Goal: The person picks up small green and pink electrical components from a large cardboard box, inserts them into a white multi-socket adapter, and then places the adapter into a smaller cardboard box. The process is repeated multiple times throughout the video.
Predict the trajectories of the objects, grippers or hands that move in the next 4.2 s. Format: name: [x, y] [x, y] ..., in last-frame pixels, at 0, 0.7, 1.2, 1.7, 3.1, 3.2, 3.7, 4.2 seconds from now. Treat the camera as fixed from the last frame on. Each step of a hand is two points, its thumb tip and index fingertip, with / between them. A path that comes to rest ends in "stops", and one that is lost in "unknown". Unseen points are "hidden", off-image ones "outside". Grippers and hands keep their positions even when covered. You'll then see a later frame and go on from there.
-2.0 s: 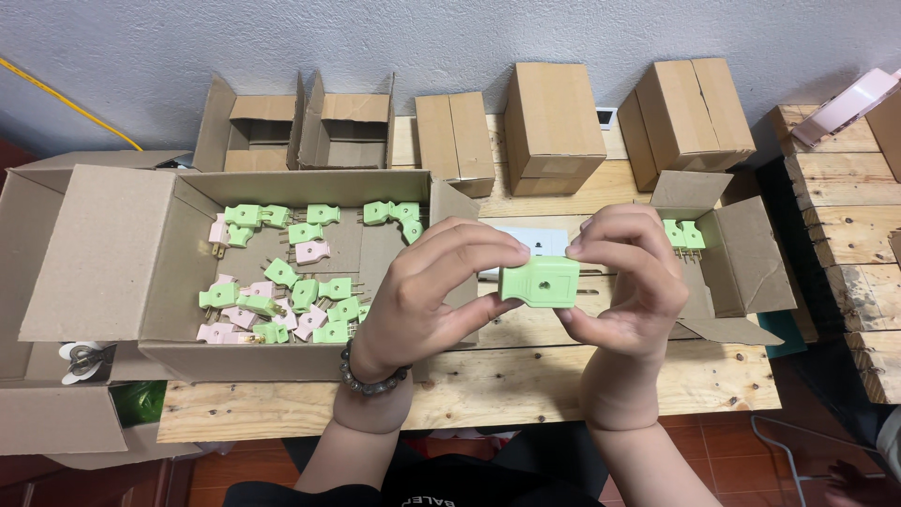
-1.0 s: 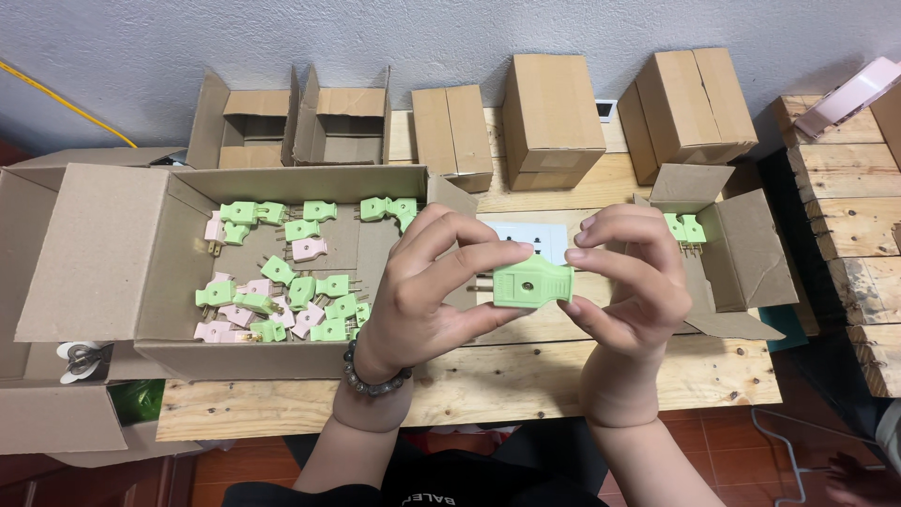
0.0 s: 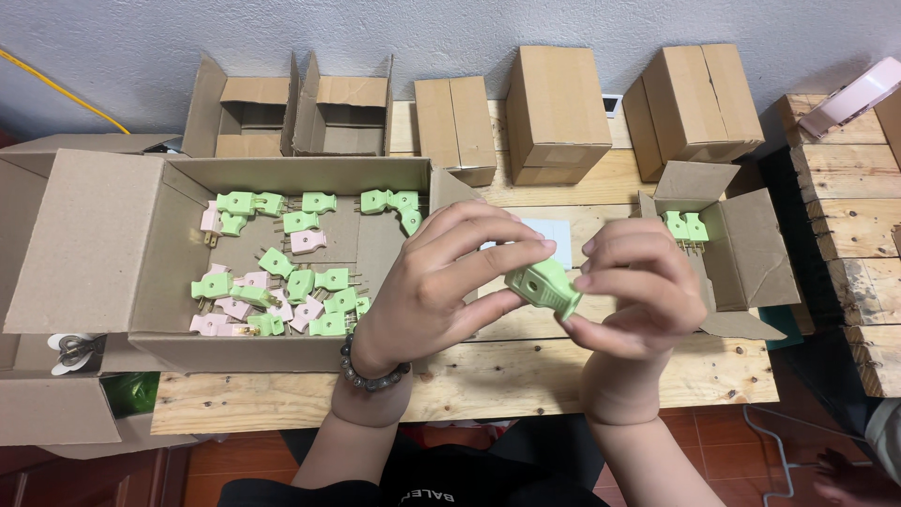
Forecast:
green electrical plug: [542, 286] [550, 289] [559, 286] [551, 271] [562, 279] [569, 280] [565, 297] [558, 280]
left hand: [533, 289]/[544, 248] [550, 330]/[544, 268] [541, 328]/[517, 265] [515, 274]/[530, 263] [525, 282]/[534, 241] [530, 290]/[534, 244] [535, 324]/[524, 262] [511, 269]/[528, 245]
right hand: [560, 309]/[582, 279] [552, 271]/[560, 243] [575, 289]/[585, 254] [568, 281]/[590, 263] [568, 319]/[593, 258] [577, 320]/[597, 256] [594, 329]/[582, 273] [562, 308]/[596, 260]

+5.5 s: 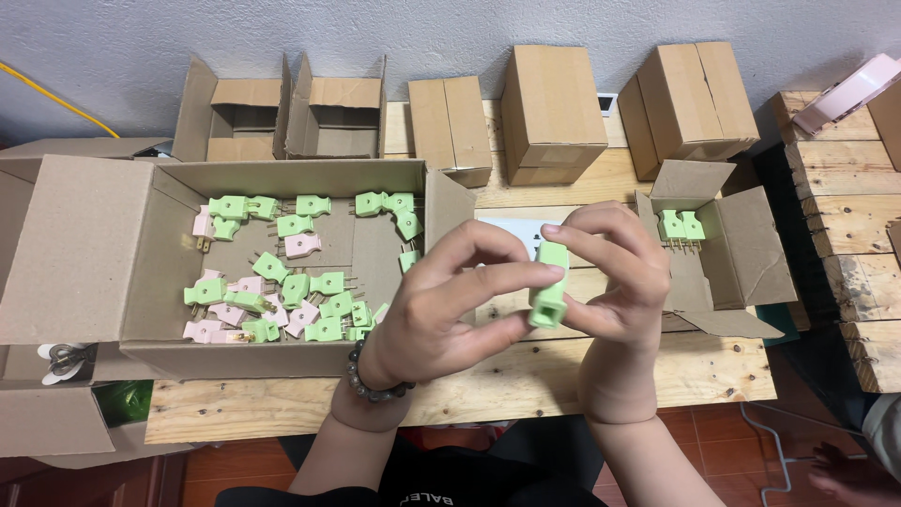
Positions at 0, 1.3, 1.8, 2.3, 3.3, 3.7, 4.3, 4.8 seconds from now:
green electrical plug: [549, 284] [551, 269] stops
left hand: [535, 303]/[549, 268] [546, 298]/[530, 235] [544, 282]/[536, 230] [550, 301]/[534, 238] [539, 283]/[543, 233] [541, 304]/[536, 238] [534, 279]/[553, 239] [537, 303]/[535, 237]
right hand: [549, 285]/[550, 231] [573, 282]/[592, 238] [571, 279]/[593, 245] [558, 274]/[572, 239] [553, 297]/[585, 265] [555, 284]/[574, 243] [558, 298]/[580, 243] [569, 296]/[577, 242]

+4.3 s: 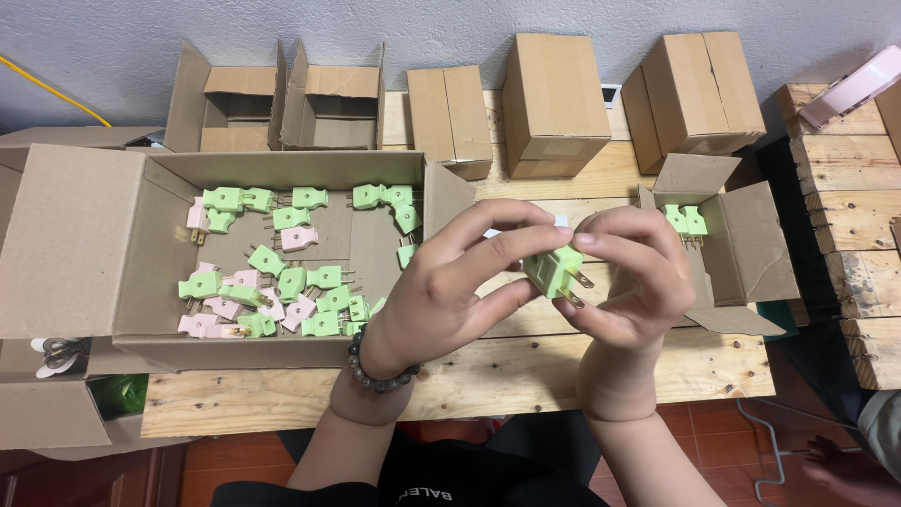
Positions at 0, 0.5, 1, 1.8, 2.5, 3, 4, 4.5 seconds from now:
green electrical plug: [553, 268] [554, 267] [543, 239] [546, 229] [548, 224] hidden hidden [512, 205]
left hand: [537, 274]/[558, 232] [542, 299]/[540, 231] [532, 257]/[542, 225] [528, 236]/[525, 223] [543, 243]/[542, 213] [501, 227]/[518, 223] [497, 237]/[495, 216] [518, 235]/[509, 203]
right hand: [562, 293]/[585, 237] [573, 291]/[581, 235] [547, 248]/[556, 216] [545, 233]/[541, 213] [547, 236]/[544, 215] [547, 233]/[543, 216] stops

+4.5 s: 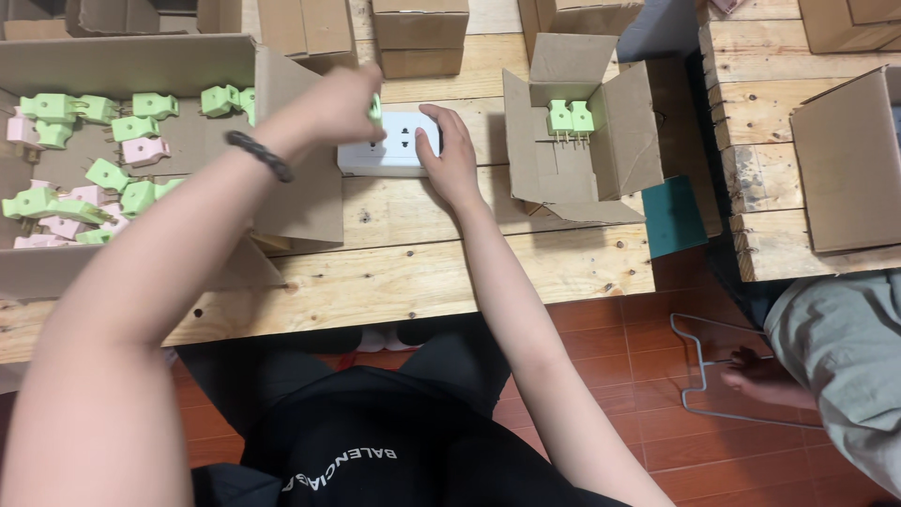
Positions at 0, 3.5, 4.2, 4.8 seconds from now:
green electrical plug: [376, 107] [542, 124] [550, 122] [550, 122]
green electrical plug: [251, 172] [251, 172] [282, 178] [203, 109]
right hand: [422, 134]/[421, 115] [551, 109]/[553, 106] [396, 282]/[400, 280] [393, 282]/[393, 283]

